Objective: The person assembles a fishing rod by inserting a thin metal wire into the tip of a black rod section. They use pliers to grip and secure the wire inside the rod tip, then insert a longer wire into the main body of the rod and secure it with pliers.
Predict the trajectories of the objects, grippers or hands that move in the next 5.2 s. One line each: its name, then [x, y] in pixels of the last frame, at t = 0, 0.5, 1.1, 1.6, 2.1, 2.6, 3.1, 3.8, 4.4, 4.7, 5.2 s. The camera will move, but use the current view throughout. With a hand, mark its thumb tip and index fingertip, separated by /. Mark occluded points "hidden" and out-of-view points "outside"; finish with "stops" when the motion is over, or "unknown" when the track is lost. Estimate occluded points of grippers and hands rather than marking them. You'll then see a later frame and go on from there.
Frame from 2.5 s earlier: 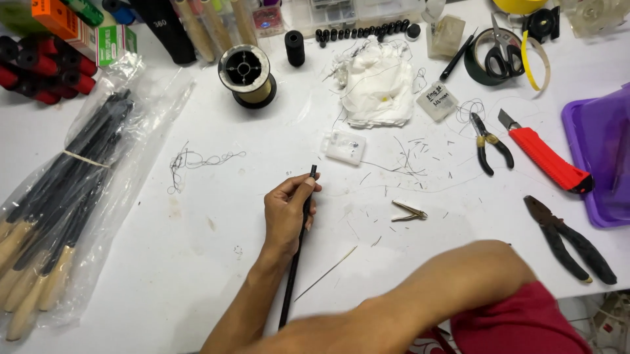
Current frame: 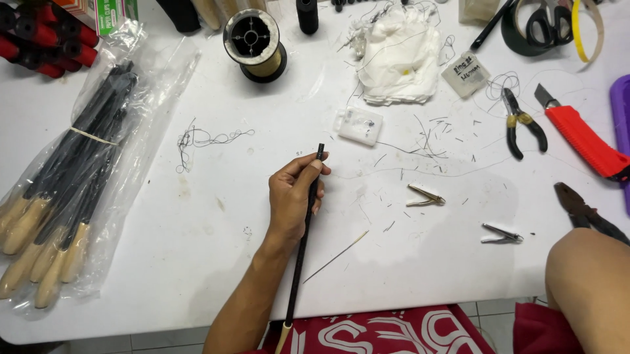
black fishing rod with wooden handle: [300, 253] [297, 252] [298, 251] [294, 250] [272, 244] [266, 242] stops
silver nail clipper: [503, 235] [503, 235] [503, 235] [495, 239] [437, 199] [296, 143] [284, 144] stops
left hand: [318, 165]/[326, 156] [315, 165]/[323, 156] [317, 162]/[326, 156] [311, 159]/[320, 151] [280, 147]/[290, 140] [270, 145]/[277, 137] stops

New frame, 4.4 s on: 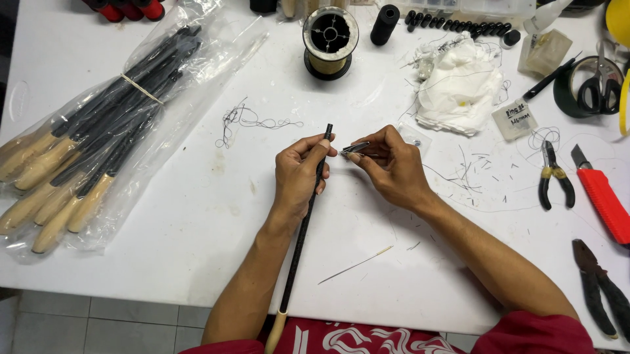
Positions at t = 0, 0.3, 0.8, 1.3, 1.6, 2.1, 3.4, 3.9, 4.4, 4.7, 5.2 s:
black fishing rod with wooden handle: [300, 238] [301, 238] [300, 239] [301, 239] [305, 243] [314, 247] [314, 248] [314, 248] [323, 255] stops
silver nail clipper: [355, 148] [355, 148] [355, 149] [359, 150] [398, 155] [437, 177] [437, 173] [441, 174] [445, 147] stops
left hand: [327, 143]/[334, 137] [329, 144]/[335, 138] [328, 144]/[334, 139] [330, 144]/[336, 139] [340, 150]/[345, 144] [354, 159]/[360, 154] [352, 158]/[358, 153] [354, 159]/[360, 154] [372, 173]/[376, 169] [372, 176]/[376, 168] [370, 177]/[375, 163]
right hand: [354, 158]/[362, 143] [354, 157]/[363, 142] [355, 156]/[362, 142] [358, 155]/[366, 144] [395, 161]/[405, 149] [434, 182]/[445, 173] [433, 180]/[446, 170] [436, 178]/[451, 170] [440, 152]/[455, 148] stops

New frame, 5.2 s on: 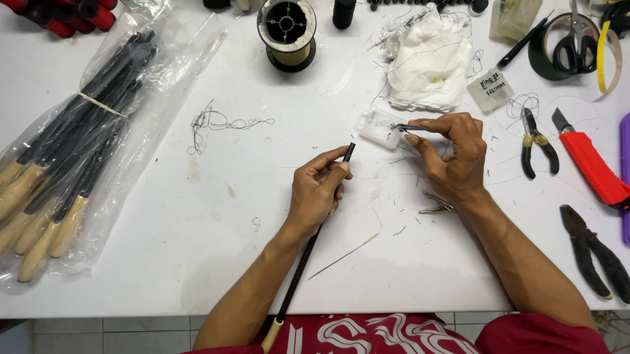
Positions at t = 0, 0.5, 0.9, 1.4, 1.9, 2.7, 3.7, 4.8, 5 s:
black fishing rod with wooden handle: [307, 250] [308, 248] [308, 248] [312, 250] [316, 250] [324, 261] stops
silver nail clipper: [412, 128] [412, 129] [412, 129] [416, 141] [420, 156] [422, 168] [402, 174] stops
left hand: [345, 167]/[349, 152] [343, 166]/[349, 151] [343, 165]/[349, 150] [348, 169]/[357, 151] [353, 146]/[367, 153] [371, 159]/[380, 164] [373, 168]/[382, 166] stops
right hand: [411, 134]/[424, 130] [410, 134]/[423, 130] [409, 134]/[421, 130] [415, 149]/[430, 145] [418, 163]/[435, 159] [418, 177]/[438, 173] [399, 186]/[418, 181] stops

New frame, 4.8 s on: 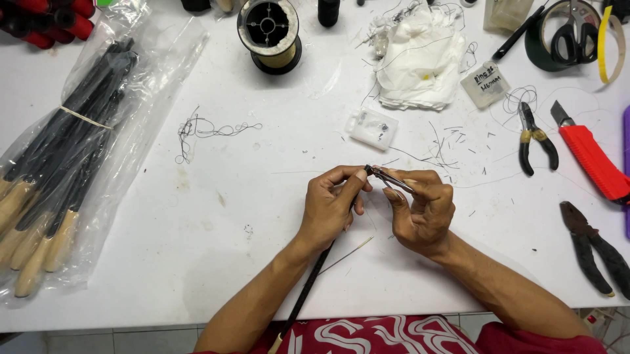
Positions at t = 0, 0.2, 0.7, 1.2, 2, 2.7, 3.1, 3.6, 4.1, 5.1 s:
silver nail clipper: [392, 178] [392, 179] [392, 180] [392, 181] [392, 183] [392, 182] [396, 182] [396, 183] [396, 183] [407, 226]
left hand: [364, 172]/[372, 170] [365, 174]/[372, 170] [367, 175]/[371, 172] [368, 175]/[371, 174] [368, 176]/[371, 176] [367, 176]/[370, 175] [368, 177]/[371, 176] [368, 177]/[372, 177] [369, 178]/[373, 176] [347, 169]/[352, 165]
right hand: [388, 191]/[407, 186] [388, 191]/[407, 186] [389, 192]/[408, 187] [389, 193]/[407, 189] [390, 195]/[408, 190] [388, 193]/[406, 189] [391, 193]/[412, 185] [392, 195]/[411, 187] [392, 196]/[412, 186] [405, 227]/[415, 229]

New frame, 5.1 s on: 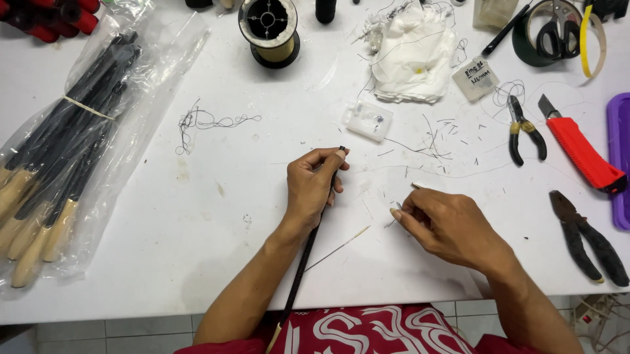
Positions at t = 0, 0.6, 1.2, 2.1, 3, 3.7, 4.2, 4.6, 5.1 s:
silver nail clipper: [401, 210] [423, 230] [427, 219] stops
long thin metal needle tool: [338, 249] [338, 249] [335, 250] [427, 187] [563, 94] [489, 106] [487, 110] [487, 107] [492, 101]
right hand: [399, 212]/[409, 214] [415, 214]/[422, 212] [353, 246]/[354, 236] [464, 208]/[455, 201] [542, 131]/[543, 128] [491, 128]/[492, 129] [488, 127]/[490, 130] [487, 127]/[488, 130] [491, 124]/[495, 125]

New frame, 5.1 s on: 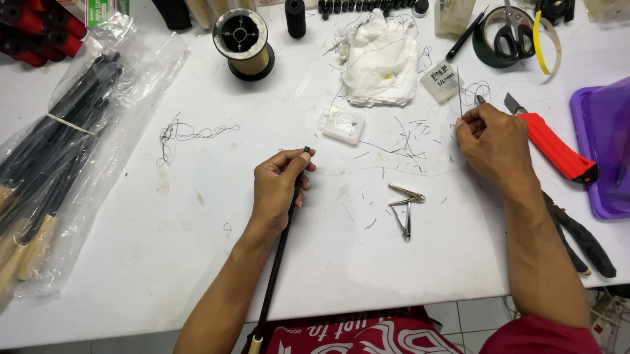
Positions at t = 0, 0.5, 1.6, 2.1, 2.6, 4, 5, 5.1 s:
black fishing rod with wooden handle: [279, 259] [280, 258] [279, 264] [279, 267] [280, 266] [228, 319] [262, 318] [262, 317]
long thin metal needle tool: [460, 103] [456, 112] [458, 121] stops
left hand: [306, 156]/[314, 158] [308, 157]/[316, 157] [317, 161]/[323, 167] [324, 164]/[331, 161] [325, 166]/[332, 164] [339, 236]/[343, 237] [349, 233]/[355, 222] [347, 234]/[354, 224]
right hand: [461, 125]/[465, 126] [460, 122]/[468, 126] [457, 245]/[448, 229] unknown

